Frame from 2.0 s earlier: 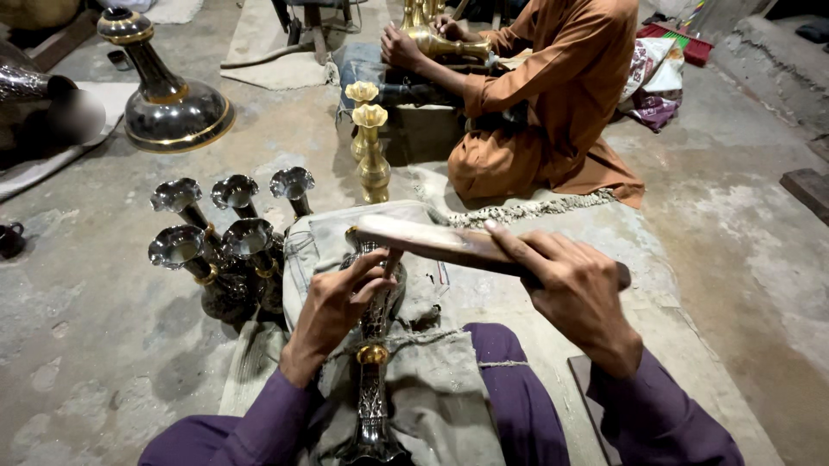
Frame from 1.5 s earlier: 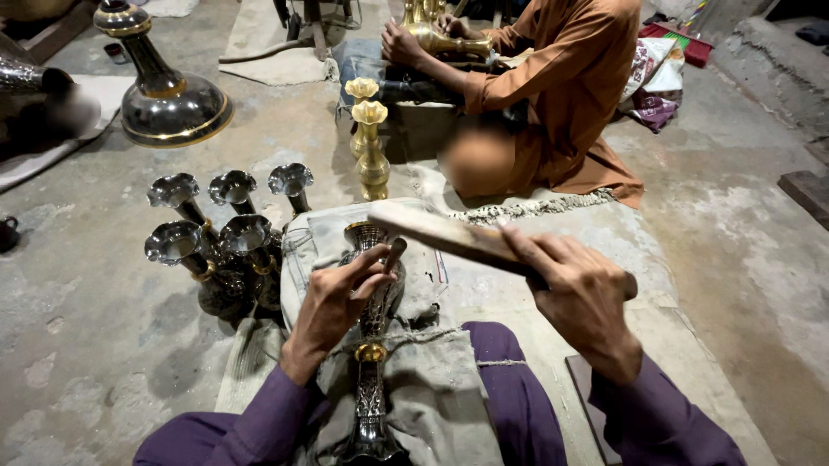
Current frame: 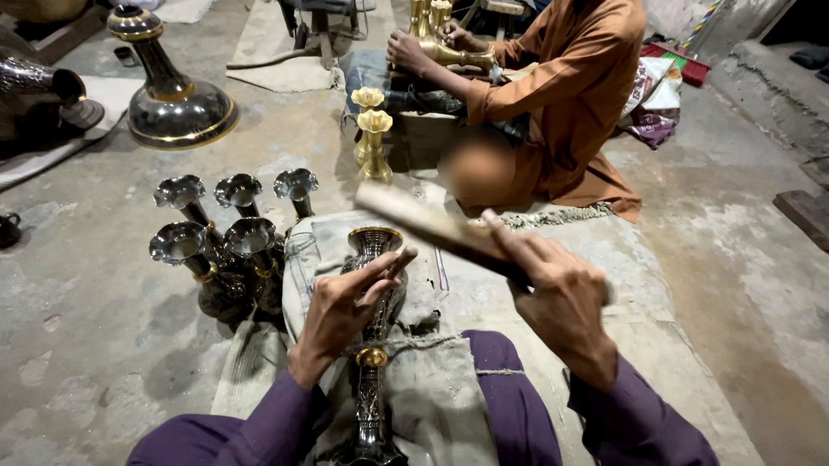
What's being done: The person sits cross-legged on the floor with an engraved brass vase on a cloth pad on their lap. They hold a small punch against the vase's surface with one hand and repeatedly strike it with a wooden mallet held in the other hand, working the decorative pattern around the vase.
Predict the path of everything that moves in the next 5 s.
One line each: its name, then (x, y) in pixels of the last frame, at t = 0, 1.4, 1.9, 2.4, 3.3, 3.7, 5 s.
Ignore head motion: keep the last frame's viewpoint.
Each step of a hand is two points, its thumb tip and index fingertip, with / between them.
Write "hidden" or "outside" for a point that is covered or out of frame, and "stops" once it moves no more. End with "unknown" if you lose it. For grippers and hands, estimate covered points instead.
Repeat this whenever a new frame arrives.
flat wooden mallet stick: (477, 243) (462, 265) (466, 206) (454, 231) (452, 203) (484, 232) (449, 222)
small metal punch: (400, 263) (396, 258) (393, 256) (377, 257) stops
left hand: (389, 282)/(394, 248) (386, 282)/(394, 244) (385, 284)/(390, 249) (379, 280)/(373, 243) stops
right hand: (504, 265)/(494, 218) (505, 296)/(479, 249) (505, 263)/(496, 205) (509, 246)/(479, 205) (512, 245)/(496, 182) (519, 240)/(487, 206) (507, 238)/(480, 192)

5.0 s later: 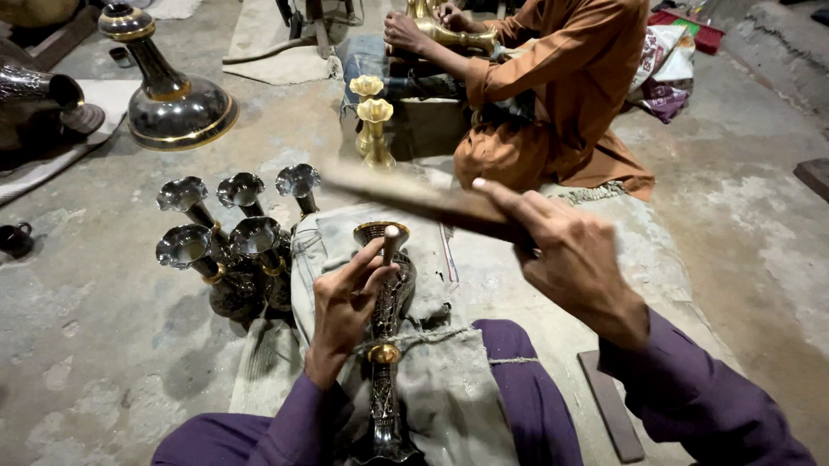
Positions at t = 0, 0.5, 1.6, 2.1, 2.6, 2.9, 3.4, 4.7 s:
flat wooden mallet stick: (456, 211) (449, 202) (476, 183) (496, 203) (503, 246) (487, 174) stops
right hand: (515, 225)/(487, 178) (503, 223)/(482, 180) (523, 236)/(504, 170) (521, 232)/(501, 172) (530, 243)/(487, 217) (529, 228)/(513, 161) (535, 223)/(517, 161) (534, 228)/(519, 173)

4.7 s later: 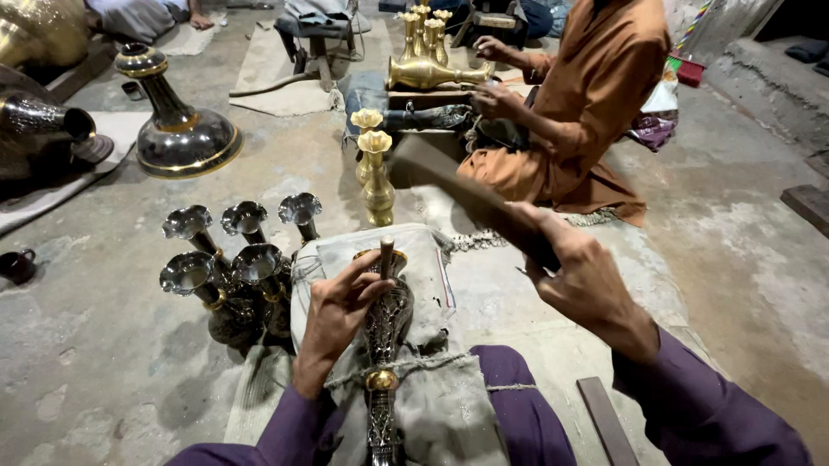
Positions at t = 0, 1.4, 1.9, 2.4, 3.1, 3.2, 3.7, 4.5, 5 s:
flat wooden mallet stick: (482, 205) (499, 232) (479, 224) (495, 238) (452, 193) (408, 174) (451, 187) (446, 191) (448, 194)
small metal punch: (386, 259) (390, 259) (391, 262) (337, 266) (342, 275) (343, 275) (343, 268) stops
left hand: (386, 287)/(384, 250) (389, 287)/(385, 250) (389, 287)/(390, 250) (359, 285)/(339, 259) (368, 289)/(348, 266) (368, 289)/(349, 264) (370, 284)/(350, 264) (368, 283)/(350, 259) (367, 281)/(347, 255)
right hand: (530, 254)/(513, 201) (541, 250)/(509, 206) (528, 245)/(498, 200) (512, 261)/(492, 209) (462, 204)/(429, 164) (461, 192)/(416, 138) (441, 194)/(398, 166) (426, 194)/(389, 173) (436, 194)/(396, 171)

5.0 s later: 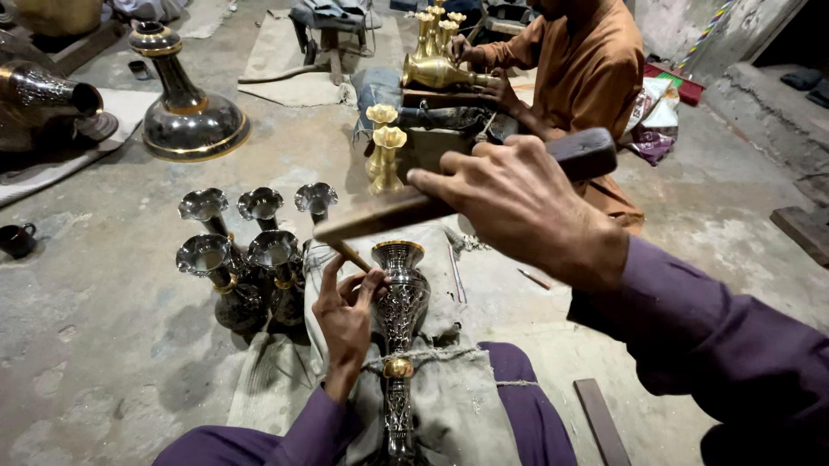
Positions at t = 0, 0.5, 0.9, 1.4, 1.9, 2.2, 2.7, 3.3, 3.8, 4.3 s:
flat wooden mallet stick: (464, 193) (467, 189) (420, 178) (427, 174) (477, 195) (515, 236) (478, 204) (495, 206) (491, 201) (496, 206)
small metal punch: (352, 256) (351, 254) (353, 253) (351, 253) (356, 261) (367, 262) (368, 263) (365, 254) stops
left hand: (373, 275)/(354, 248) (374, 274)/(352, 246) (374, 274)/(353, 246) (374, 276)/(352, 247) (377, 280)/(356, 250) (382, 284)/(371, 254) (383, 286)/(373, 253) (381, 282)/(365, 245) stops
right hand: (452, 192)/(414, 167) (464, 190)/(426, 168) (472, 181)/(419, 141) (476, 189)/(418, 135) (497, 203)/(454, 164) (526, 243)/(474, 214) (488, 199)/(441, 175) (516, 210)/(470, 177) (497, 199)/(454, 172) (504, 198)/(460, 177)

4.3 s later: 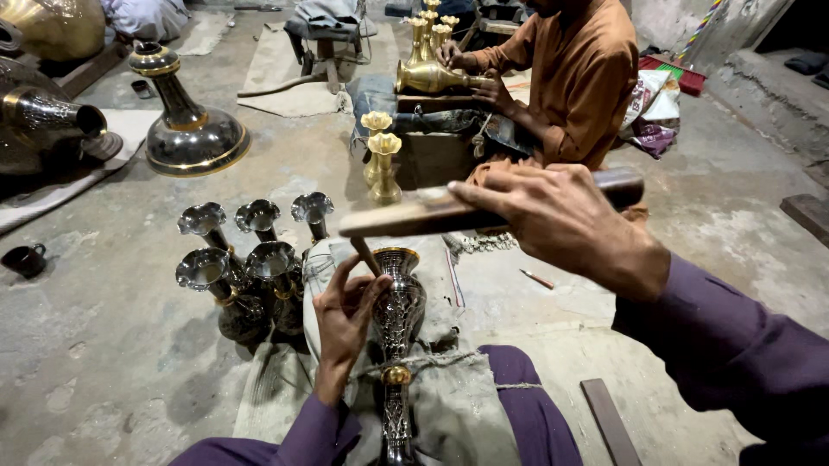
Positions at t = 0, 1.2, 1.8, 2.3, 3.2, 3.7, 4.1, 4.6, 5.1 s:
flat wooden mallet stick: (492, 207) (446, 175) (486, 207) (480, 209) (507, 282) (500, 222) (515, 253) (512, 247) (513, 246)
small metal punch: (367, 256) (369, 254) (369, 256) (368, 259) (393, 260) (393, 259) (391, 251) stops
left hand: (383, 282)/(369, 252) (383, 280)/(368, 248) (382, 284)/(365, 248) (382, 287)/(367, 254) (380, 291)/(393, 253) (381, 289)/(393, 250) stops
right hand: (500, 199)/(455, 180) (489, 206)/(466, 149) (504, 199)/(451, 181) (500, 204)/(454, 182) (466, 344)/(472, 324) (527, 264)/(513, 222) (544, 274)/(508, 221) (535, 262)/(509, 215) (537, 269)/(511, 216)

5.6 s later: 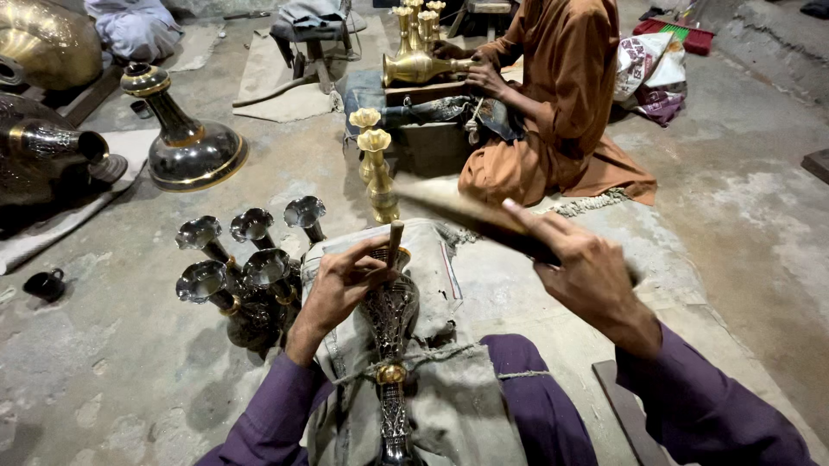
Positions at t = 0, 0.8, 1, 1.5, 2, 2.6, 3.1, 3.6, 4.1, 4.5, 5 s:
flat wooden mallet stick: (512, 230) (508, 219) (517, 261) (485, 301) (516, 244) (519, 263) (520, 268) (516, 274) (515, 276) (513, 288) (502, 284)
small metal punch: (394, 243) (394, 247) (391, 246) (411, 253) (414, 251) (417, 250) stops
left hand: (388, 277)/(392, 237) (387, 278)/(391, 240) (385, 275)/(393, 237) (396, 281)/(413, 245) stops
right hand: (537, 256)/(513, 200) (539, 273)/(513, 222) (539, 284)/(519, 234) (506, 327)/(489, 279) (535, 290)/(527, 233) (540, 293)/(528, 239) (540, 296)/(530, 241) (536, 305)/(531, 251) (534, 308)/(532, 254) (528, 319)/(528, 262) (523, 321)/(521, 261)

